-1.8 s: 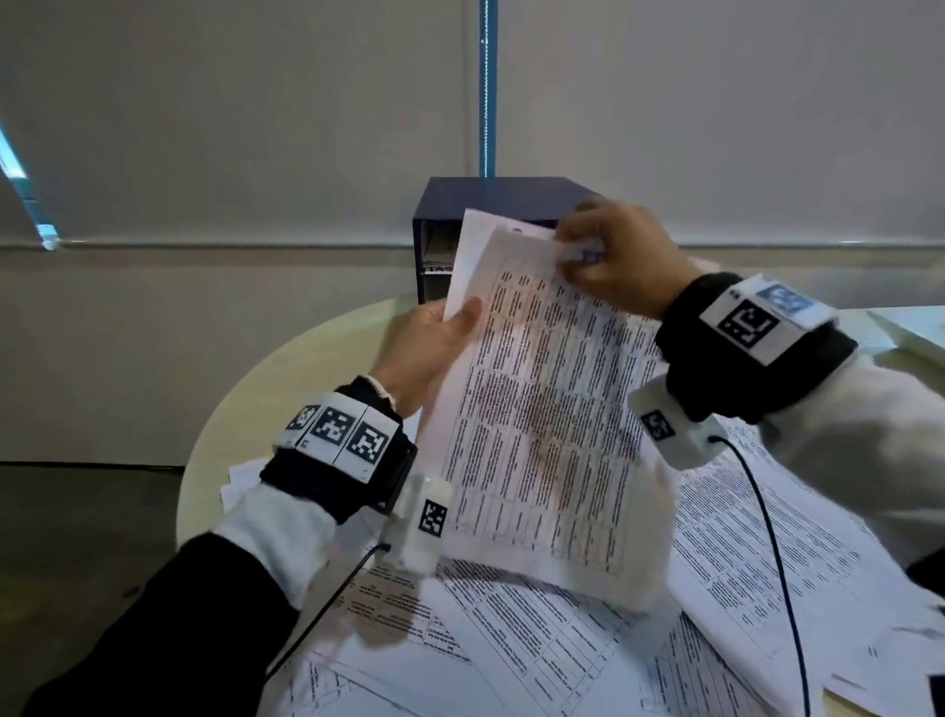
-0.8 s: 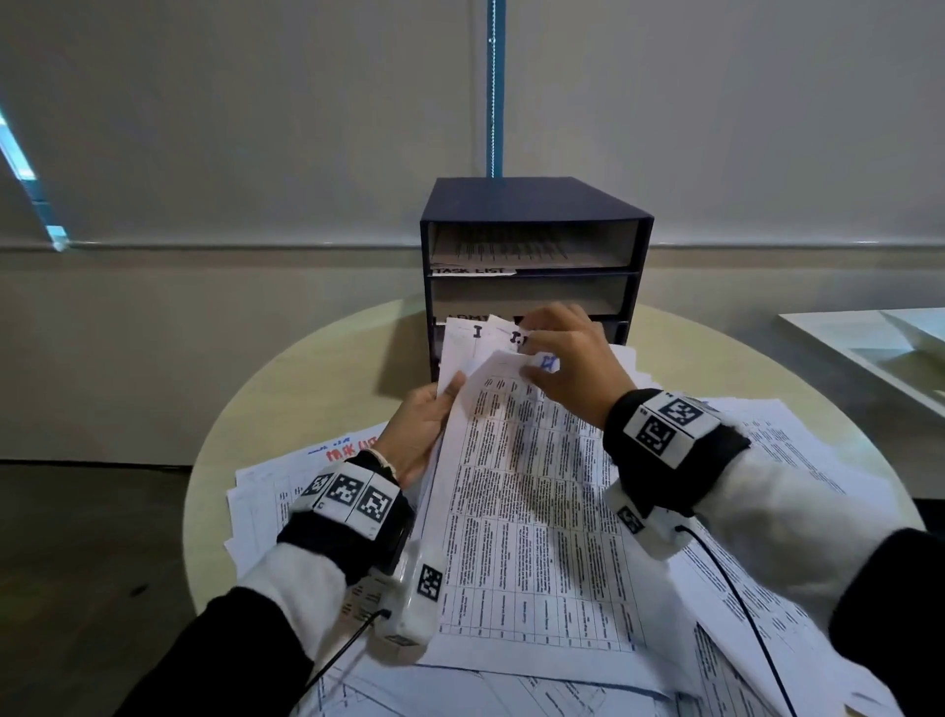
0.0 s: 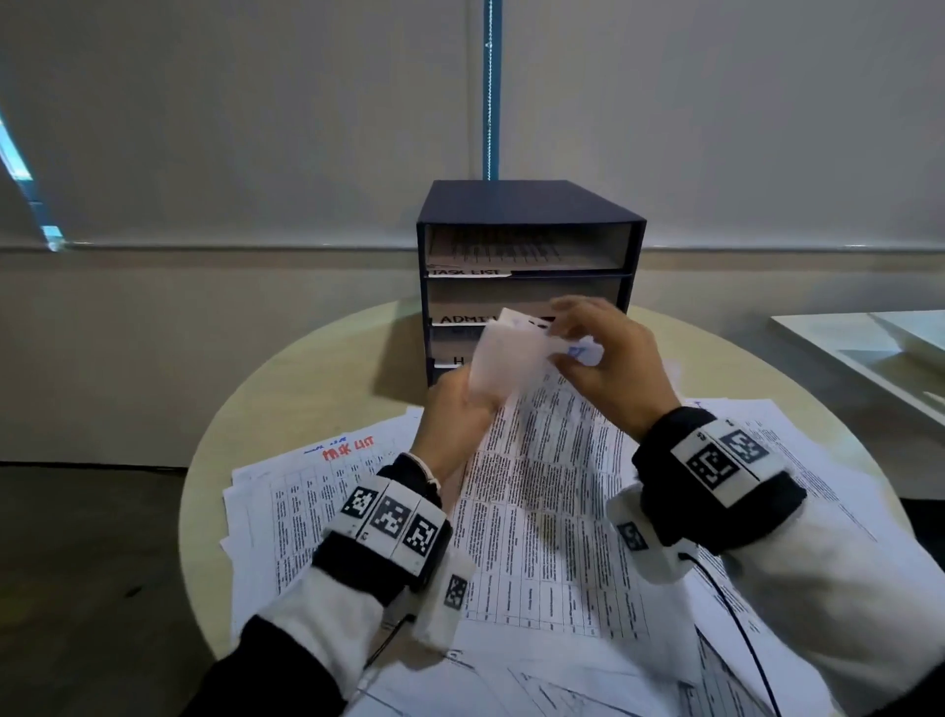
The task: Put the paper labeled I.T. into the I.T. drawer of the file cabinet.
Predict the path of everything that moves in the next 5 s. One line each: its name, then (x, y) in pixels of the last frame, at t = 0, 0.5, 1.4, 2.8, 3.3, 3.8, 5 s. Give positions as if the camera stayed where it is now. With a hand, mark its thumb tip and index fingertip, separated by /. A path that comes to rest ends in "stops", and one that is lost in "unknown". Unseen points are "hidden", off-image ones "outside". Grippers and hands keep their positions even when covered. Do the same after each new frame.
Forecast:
stack of printed papers labeled I.T.: (561, 510) (568, 371) (580, 364) (526, 434) (508, 380) (506, 382) (526, 381)
left hand: (505, 384)/(507, 375) (483, 294)/(481, 266) (510, 331)/(486, 333) unknown
right hand: (551, 356)/(551, 336) (679, 303)/(717, 297) (662, 313)/(666, 304) (621, 464)/(607, 461) (592, 384)/(585, 380) (567, 384)/(563, 377) (552, 397)/(550, 400)

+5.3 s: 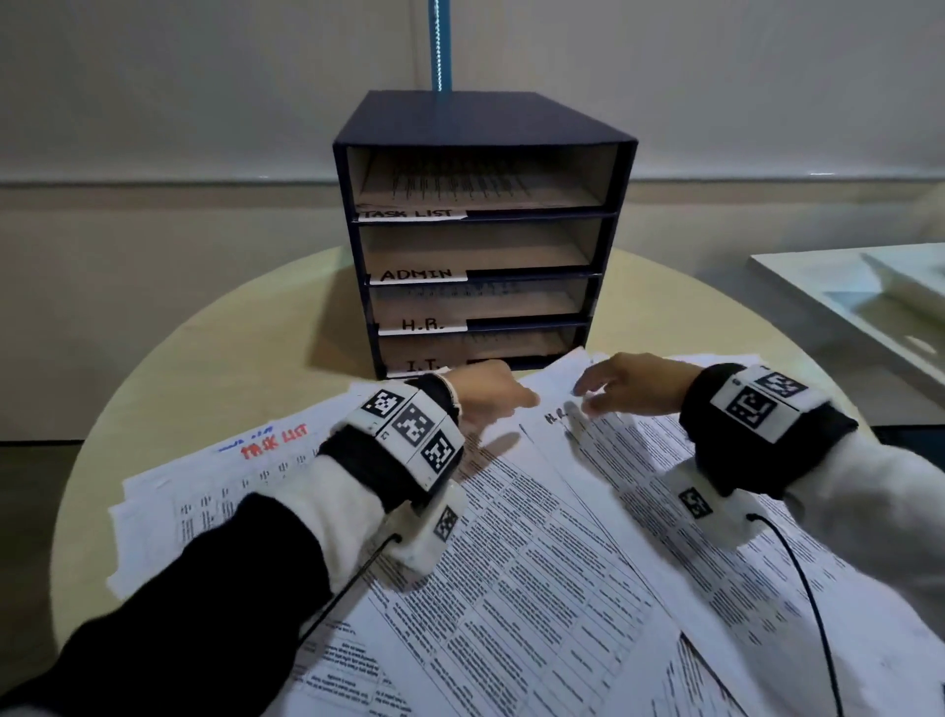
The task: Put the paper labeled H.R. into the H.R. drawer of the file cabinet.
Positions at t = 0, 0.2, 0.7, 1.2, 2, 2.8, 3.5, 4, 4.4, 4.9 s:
printed papers labeled H.R.: (709, 547) (709, 547) (684, 530) (662, 604) (621, 582) (554, 488) (505, 368) (466, 309) (463, 302) (475, 304)
printed sheet labeled I.T.: (502, 584) (502, 584) (502, 584) (469, 567) (492, 616) (543, 554) stops
left hand: (537, 398)/(515, 419) (551, 417)/(537, 420) (563, 426)/(559, 411) (461, 417)/(441, 448) (450, 442)/(461, 456) (452, 396)/(459, 387) (426, 327)/(424, 338) (395, 341)/(390, 325) (426, 344)/(416, 331) (442, 338)/(418, 331)
right hand: (580, 403)/(569, 394) (622, 459)/(607, 447) (614, 466)/(608, 366) (565, 452)/(541, 443) (520, 454)/(501, 433) (542, 348)/(569, 306) (617, 365)/(603, 359) (548, 316)/(554, 310) (544, 311)/(539, 299) (530, 304)/(542, 311)

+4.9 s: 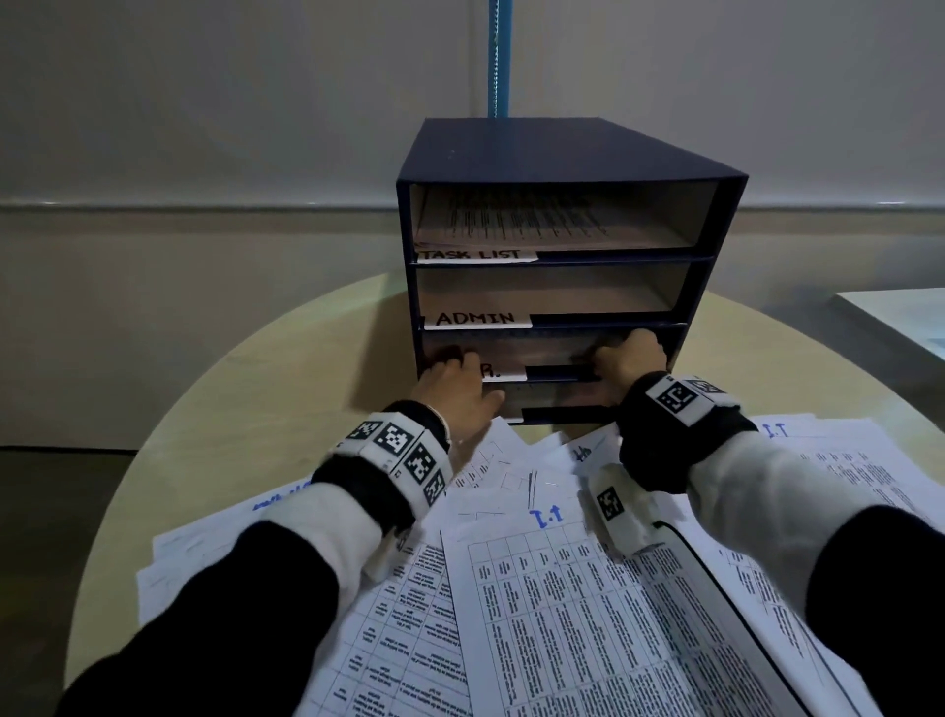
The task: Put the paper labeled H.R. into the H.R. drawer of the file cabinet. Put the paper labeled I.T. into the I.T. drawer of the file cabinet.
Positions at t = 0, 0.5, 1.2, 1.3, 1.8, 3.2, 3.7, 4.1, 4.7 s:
printed sheet labeled I.T.: (598, 628) (598, 628) (608, 666) (602, 647) (595, 593) (469, 570) (535, 372) (580, 395) (619, 345)
printed sheet labeled I.T.: (849, 476) (849, 476) (849, 476) (849, 476) (915, 530) (654, 620) (617, 661) (665, 678) (663, 379)
left hand: (500, 388)/(471, 376) (512, 426)/(472, 394) (513, 563)/(492, 495) (515, 555)/(499, 502) (501, 506)/(509, 479) (514, 465)/(487, 443) (478, 448)/(493, 427) (533, 479)/(546, 491) (575, 305)/(581, 310)
right hand: (599, 351)/(610, 357) (618, 392)/(624, 417) (656, 619)/(630, 594) (672, 574)/(660, 539) (762, 537)/(794, 530) (737, 482)/(743, 427) (701, 508)/(697, 487) (717, 501)/(716, 475) (834, 320)/(902, 259)

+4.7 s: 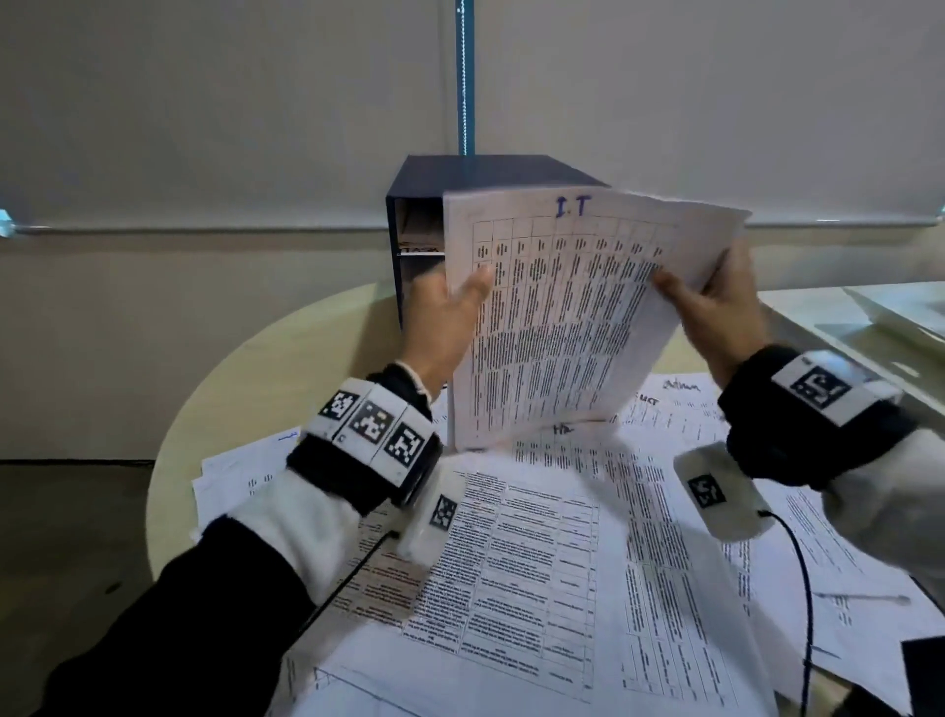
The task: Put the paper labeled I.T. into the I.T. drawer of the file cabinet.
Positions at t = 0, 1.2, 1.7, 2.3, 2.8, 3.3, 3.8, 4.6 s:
printed sheet labeled I.T.: (554, 318) (532, 474) (511, 417) (498, 394) (492, 368) (491, 362) (485, 362) hidden
printed sheet labeled I.T.: (561, 318) (534, 474) (514, 419) (500, 392) (494, 366) (492, 361) (488, 361) (500, 362)
left hand: (491, 259)/(498, 266) (443, 445)/(449, 446) unknown
right hand: (649, 271)/(684, 235) (619, 442)/(614, 423) (597, 451)/(600, 440) (601, 389)/(588, 375) (556, 376)/(558, 369) (553, 364)/(551, 357) (521, 384)/(516, 383) (494, 494)/(498, 438)

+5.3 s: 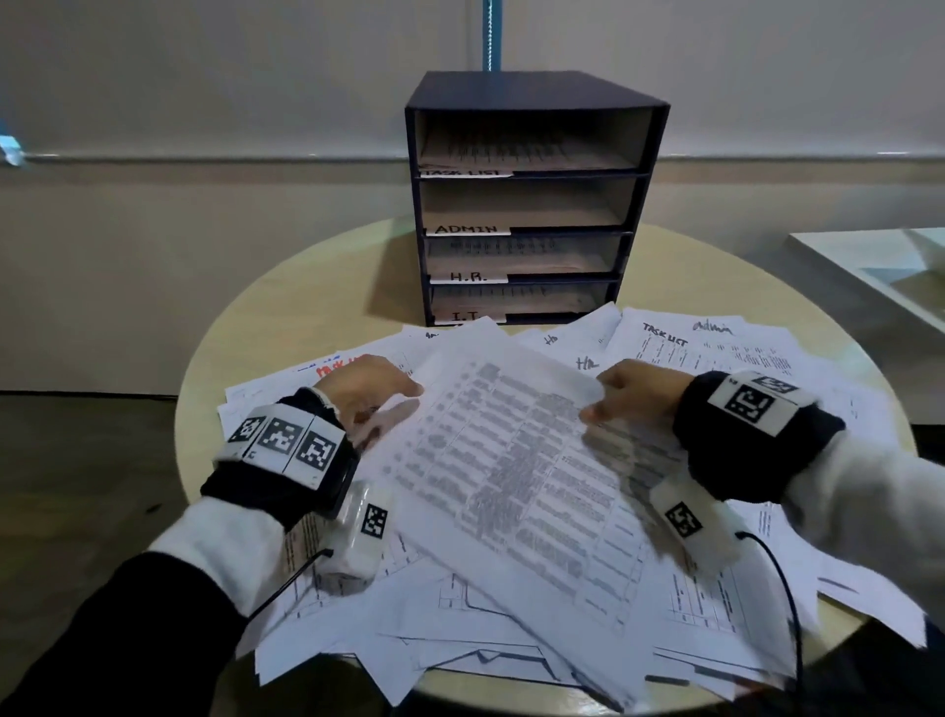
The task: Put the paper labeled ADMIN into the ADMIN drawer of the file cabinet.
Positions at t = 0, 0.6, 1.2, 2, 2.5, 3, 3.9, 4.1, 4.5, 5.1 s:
printed papers labeled ADMIN: (517, 488) (579, 488) (599, 524) (596, 532) (595, 533) (601, 533) (584, 513) (588, 520) (581, 508) (570, 477)
left hand: (418, 389)/(406, 393) (452, 355)/(485, 338) (496, 330)/(506, 342) (497, 360)/(503, 356) (524, 353)/(518, 380) (478, 376)/(489, 372) (506, 321)/(513, 363) (514, 370)/(505, 376) (482, 322)/(479, 327) (507, 342)/(481, 274)
right hand: (576, 416)/(598, 419) (644, 411)/(656, 379) (541, 405)/(536, 327) (540, 411)/(554, 404) (536, 396)/(532, 355) (532, 426)/(571, 405) (548, 357)/(522, 355) (550, 381)/(540, 375) (559, 379)/(564, 367) (532, 307)/(540, 291)

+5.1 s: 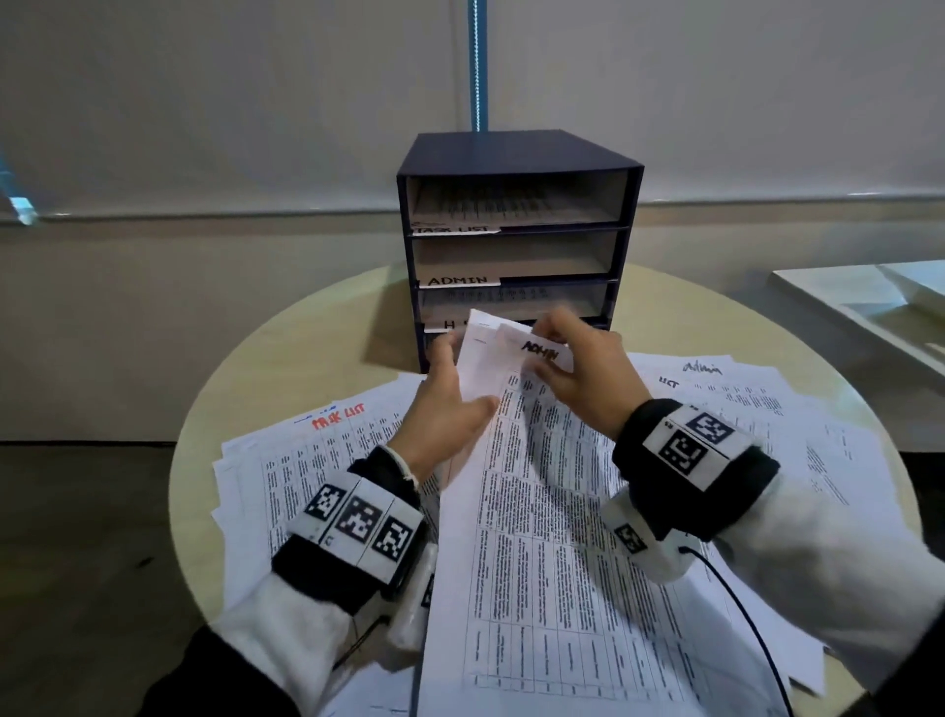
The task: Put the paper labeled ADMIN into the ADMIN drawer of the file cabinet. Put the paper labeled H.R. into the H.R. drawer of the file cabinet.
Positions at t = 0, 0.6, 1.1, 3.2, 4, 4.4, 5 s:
printed papers labeled ADMIN: (569, 525) (558, 285) (555, 344) (510, 254) stops
left hand: (499, 394)/(472, 327) (458, 216)/(435, 173) (460, 320)/(454, 296) (488, 299)/(451, 286) (520, 403)/(500, 409) (523, 418)/(512, 409) (559, 335)/(553, 394)
right hand: (522, 360)/(529, 344) (655, 237)/(655, 214) (639, 282)/(645, 264) (566, 245)/(563, 270) (605, 382)/(596, 389) (583, 426)/(574, 431) (602, 416)/(615, 419)

